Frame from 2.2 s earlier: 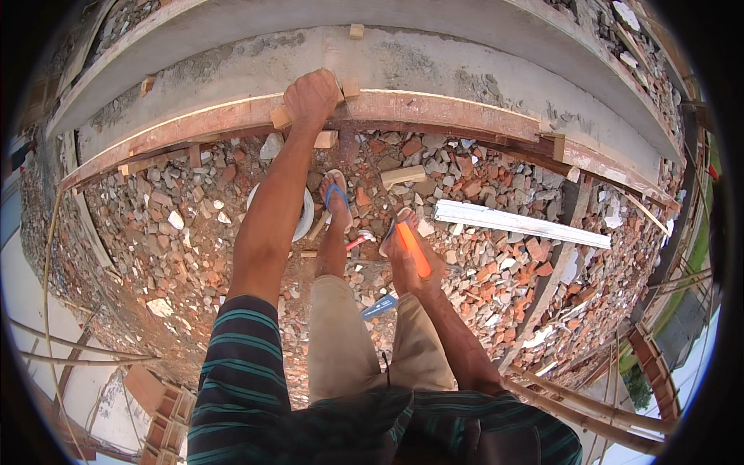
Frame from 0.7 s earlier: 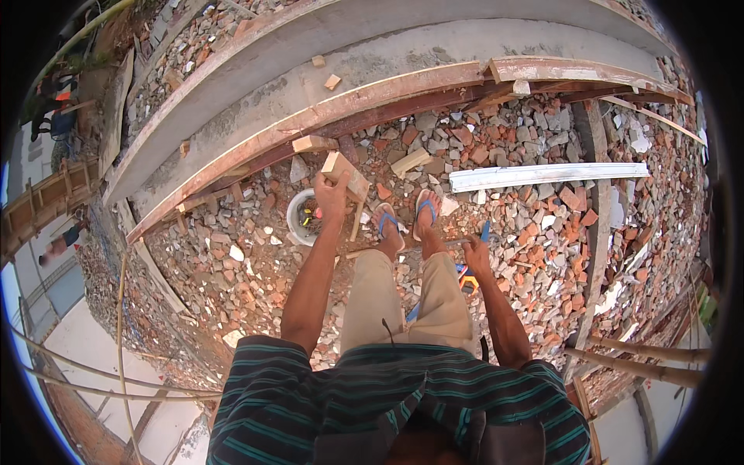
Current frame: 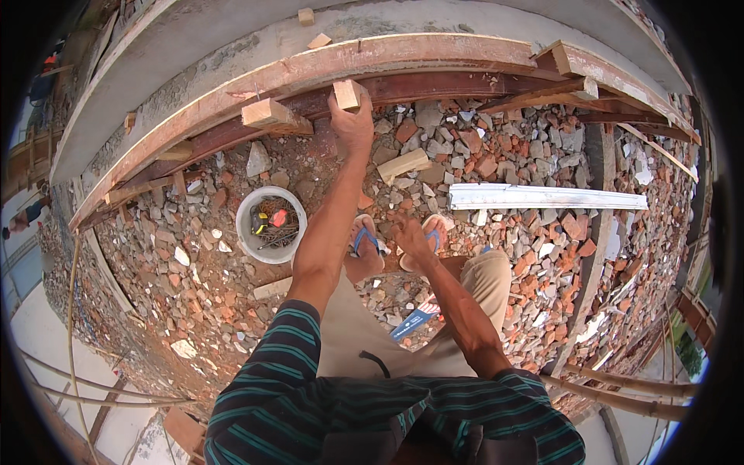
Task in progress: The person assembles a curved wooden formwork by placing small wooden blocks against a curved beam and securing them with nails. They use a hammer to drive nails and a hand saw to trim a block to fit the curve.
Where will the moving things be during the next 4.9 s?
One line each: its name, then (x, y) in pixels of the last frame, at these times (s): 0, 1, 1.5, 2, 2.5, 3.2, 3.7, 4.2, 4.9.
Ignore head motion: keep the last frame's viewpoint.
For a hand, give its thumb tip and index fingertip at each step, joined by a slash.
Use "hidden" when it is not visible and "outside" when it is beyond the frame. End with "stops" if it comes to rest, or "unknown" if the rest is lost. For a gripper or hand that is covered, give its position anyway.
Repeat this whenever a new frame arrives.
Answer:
short wooden block: (348, 96) (406, 77) (394, 70) (397, 62) (391, 61) (372, 74) (361, 71) (355, 64) (371, 66)
left hand: (367, 93)/(342, 91) (394, 87)/(382, 60) (387, 85)/(378, 58) (380, 80)/(371, 64) (385, 82)/(368, 63) (357, 98)/(348, 81) (357, 97)/(339, 85) (351, 85)/(337, 74) (361, 83)/(345, 62)
right hand: (393, 226)/(392, 214) (394, 83)/(401, 76) (378, 74)/(382, 72) (389, 66)/(400, 64) (383, 66)/(394, 65) (371, 78)/(376, 80) (348, 81)/(361, 75) (342, 73)/(359, 75) (356, 70)/(375, 66)

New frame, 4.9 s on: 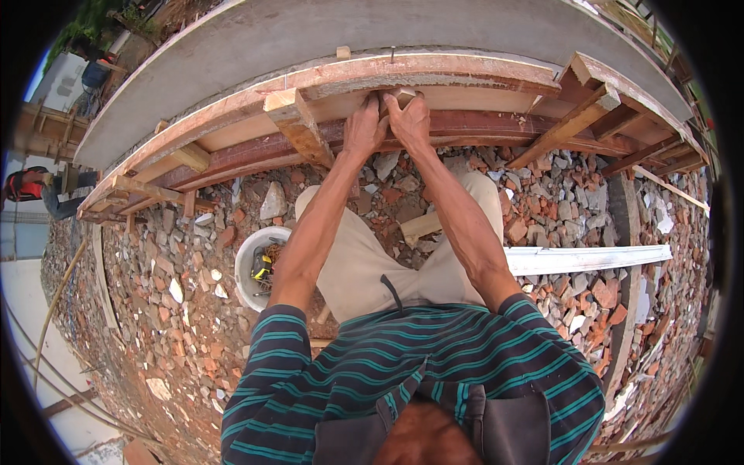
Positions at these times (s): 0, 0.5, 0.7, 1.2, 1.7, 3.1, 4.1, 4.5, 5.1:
short wooden block: (401, 100) (397, 95) (400, 97) (405, 90) (393, 99) (386, 101) (374, 109) (391, 101) (369, 107)
hammer with wooden handle: hidden hidden hidden (332, 343) hidden (456, 167) (391, 207) (436, 240) (478, 213)
left hand: (389, 117)/(375, 94) (379, 112)/(376, 115) (400, 115)/(390, 113) (411, 106)/(403, 102) (393, 118)/(375, 116) (390, 116)/(371, 115) (236, 33)/(234, 28) (400, 122)/(378, 108) (389, 119)/(369, 116)
right hand: (386, 99)/(405, 101) (378, 95)/(404, 97) (406, 110)/(405, 112) (394, 261)/(391, 258) (347, 242)/(348, 233) (471, 142)/(461, 146) (408, 226)/(415, 207) (425, 235)/(429, 237) (465, 224)/(469, 218)

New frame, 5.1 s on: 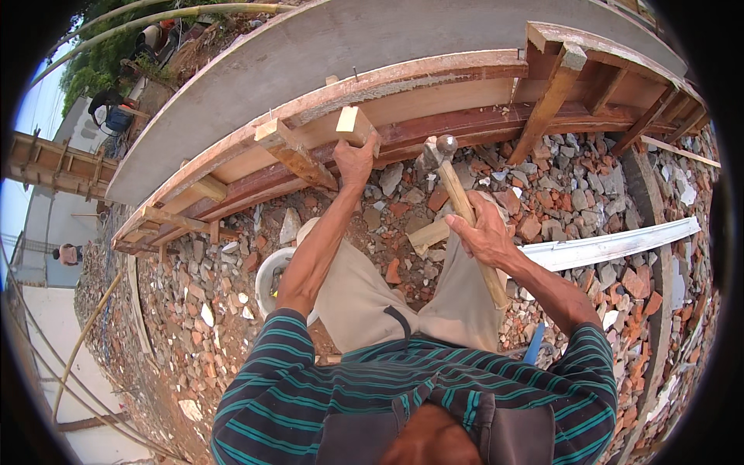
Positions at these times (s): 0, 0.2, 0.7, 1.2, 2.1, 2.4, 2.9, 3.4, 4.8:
short wooden block: (355, 127) (365, 125) (370, 118) (364, 109) (389, 116) (392, 114) (394, 114) (394, 117) (371, 120)
hammer with wooden handle: (462, 207) (500, 139) (414, 184) (397, 150) (451, 154) (467, 145) (449, 180) (447, 177) (429, 146)
left hand: (374, 134)/(358, 135) (382, 130)/(369, 133) (394, 129)/(372, 130) (387, 125)/(373, 126) (394, 126)/(379, 110) (397, 127)/(378, 109) (404, 132)/(385, 112) (403, 130)/(384, 113) (387, 126)/(374, 122)
right hand: (448, 218)/(457, 214) (487, 171)/(490, 154) (415, 175)/(428, 157) (409, 151)/(424, 142) (459, 147)/(452, 162) (503, 112)/(491, 121) (487, 141)/(468, 152) (474, 145)/(459, 156) (432, 115)/(428, 129)

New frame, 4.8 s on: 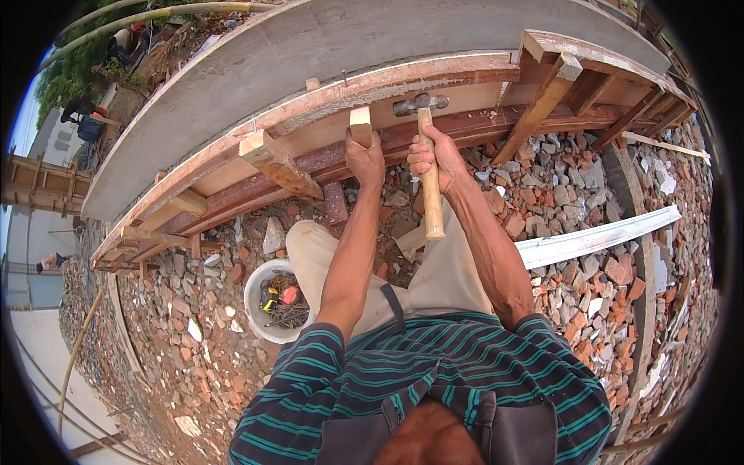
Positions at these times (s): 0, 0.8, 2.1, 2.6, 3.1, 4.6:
hammer with wooden handle: (428, 157) (425, 182) (377, 235) (398, 144) (375, 233) (416, 165)
left hand: (375, 130)/(361, 126) (371, 155)/(345, 144) (339, 66)/(338, 70) (351, 56)/(349, 62) (345, 59)/(340, 65) (341, 70)/(335, 85)
right hand: (425, 121)/(421, 135) (422, 201)/(439, 198) (381, 236)/(382, 223) (384, 161)/(394, 153) (378, 233)/(381, 221) (413, 178)/(430, 159)

